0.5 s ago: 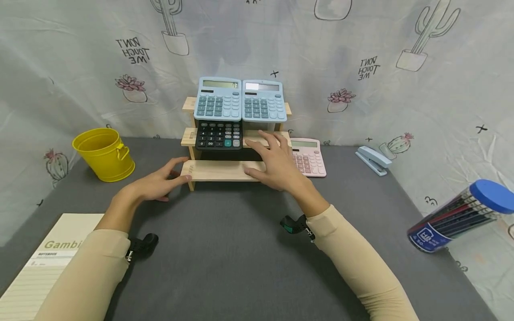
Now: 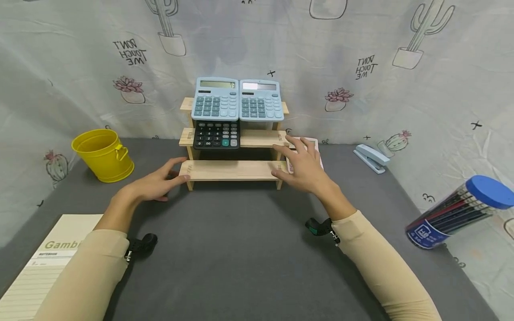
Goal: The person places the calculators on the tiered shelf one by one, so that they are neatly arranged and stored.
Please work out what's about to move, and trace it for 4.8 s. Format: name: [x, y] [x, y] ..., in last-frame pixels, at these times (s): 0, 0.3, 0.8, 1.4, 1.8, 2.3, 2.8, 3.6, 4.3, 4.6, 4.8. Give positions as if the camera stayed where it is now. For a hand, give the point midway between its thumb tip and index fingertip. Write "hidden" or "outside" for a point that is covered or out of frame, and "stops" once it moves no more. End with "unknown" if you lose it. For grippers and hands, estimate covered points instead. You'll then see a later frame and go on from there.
pink calculator: [304, 156] [304, 156] [304, 156] [304, 157] [303, 156] [303, 155] [307, 157] [314, 152] [316, 149] [307, 153] [299, 154]
right hand: [271, 159] [284, 157] [293, 153] [292, 152] [291, 152] [292, 153] [295, 154] [301, 154] [302, 156] [294, 160] [287, 162]

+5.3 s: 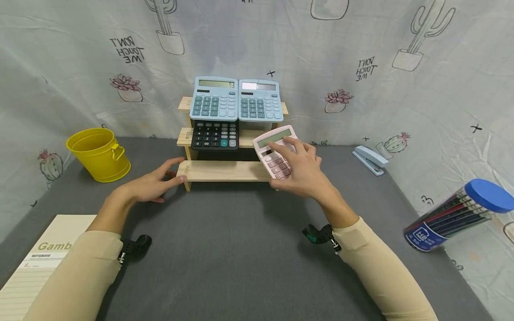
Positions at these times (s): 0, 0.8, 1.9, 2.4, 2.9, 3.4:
pink calculator: [280, 153] [266, 147] [258, 140] [257, 142] [254, 139] [254, 135]
right hand: [268, 163] [255, 153] [245, 143] [250, 149] [245, 145] [248, 140]

